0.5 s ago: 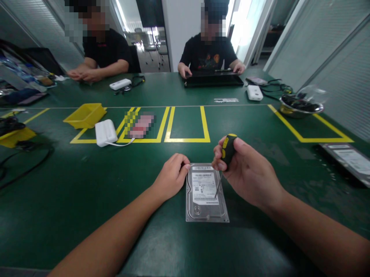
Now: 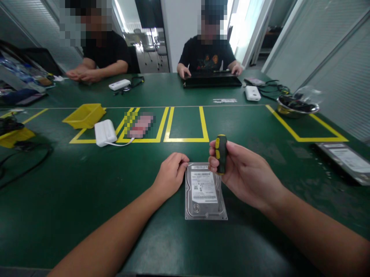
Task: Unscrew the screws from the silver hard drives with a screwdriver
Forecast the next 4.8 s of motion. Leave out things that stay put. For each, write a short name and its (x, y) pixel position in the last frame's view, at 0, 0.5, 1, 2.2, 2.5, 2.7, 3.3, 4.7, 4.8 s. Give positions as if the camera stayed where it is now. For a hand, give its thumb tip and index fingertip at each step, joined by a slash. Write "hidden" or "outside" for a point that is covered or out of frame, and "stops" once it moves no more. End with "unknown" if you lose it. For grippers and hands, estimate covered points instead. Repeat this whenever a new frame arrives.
black and yellow screwdriver: (221, 158) (208, 141) (220, 139) (216, 136) (212, 139) (209, 141) (209, 139) (194, 141) (193, 140)
right hand: (225, 141)/(215, 144) (206, 130)/(204, 141) (219, 140)/(209, 136) (216, 128)/(214, 137) (212, 131)/(209, 135) (207, 133)/(207, 138) (209, 133)/(207, 133) (195, 140)/(194, 135) (195, 141)/(194, 135)

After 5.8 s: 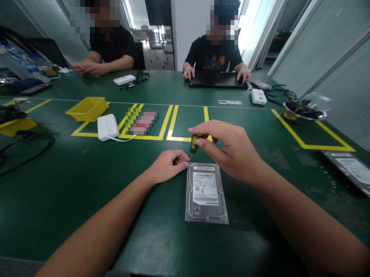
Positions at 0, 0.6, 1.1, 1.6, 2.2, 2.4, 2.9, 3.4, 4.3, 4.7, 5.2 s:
left hand: (189, 164)/(189, 164) (196, 174)/(189, 166) (199, 181)/(189, 166) stops
right hand: (199, 141)/(189, 134) (196, 139)/(189, 135) (198, 140)/(193, 142) (199, 143)/(190, 141) (198, 138)/(189, 133) (202, 139)/(188, 130) (188, 143)/(198, 139) (189, 131)/(201, 137) (198, 132)/(189, 136) (200, 136)/(185, 137) (207, 135)/(185, 135)

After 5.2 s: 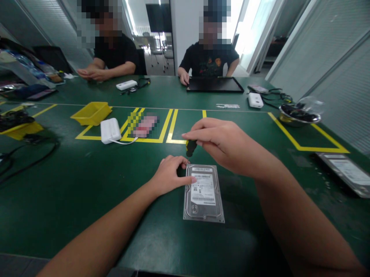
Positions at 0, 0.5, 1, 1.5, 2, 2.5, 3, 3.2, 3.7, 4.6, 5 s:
right hand: (200, 139)/(182, 138) (190, 141)/(185, 135) (181, 140)/(192, 139) (194, 137)/(183, 139) (191, 141)/(181, 142) (194, 138)/(183, 136) (195, 139)/(185, 141) (195, 140)/(185, 143) (195, 139)/(184, 141) (200, 142)/(185, 144) (200, 143)/(187, 147)

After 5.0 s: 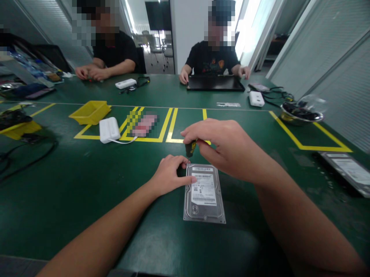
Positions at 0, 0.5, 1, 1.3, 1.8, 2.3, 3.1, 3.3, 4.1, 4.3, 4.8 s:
right hand: (200, 142)/(187, 146) (200, 139)/(188, 145) (196, 143)/(189, 142) (198, 140)/(187, 141) (197, 139)/(181, 142) (198, 140)/(180, 144) (192, 141)/(184, 138) (190, 142)/(185, 139) (183, 136)/(197, 131) (183, 136)/(196, 132) (193, 135)/(183, 129)

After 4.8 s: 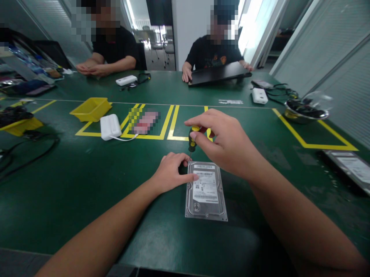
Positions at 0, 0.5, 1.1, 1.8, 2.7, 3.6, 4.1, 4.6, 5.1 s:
right hand: (196, 131)/(185, 125) (206, 133)/(185, 135) (207, 131)/(186, 132) (195, 135)/(195, 132) (201, 133)/(191, 129) (208, 135)/(193, 140) stops

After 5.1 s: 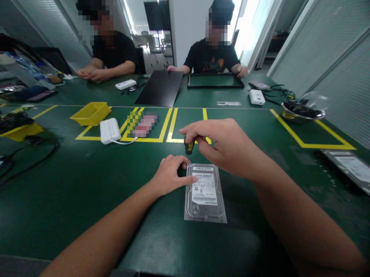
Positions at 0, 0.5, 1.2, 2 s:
black and yellow screwdriver: (189, 145) (190, 146) (190, 143) (228, 130)
right hand: (201, 141)/(188, 145) (202, 141)/(182, 142) (181, 143)/(190, 138) (210, 137)/(226, 125)

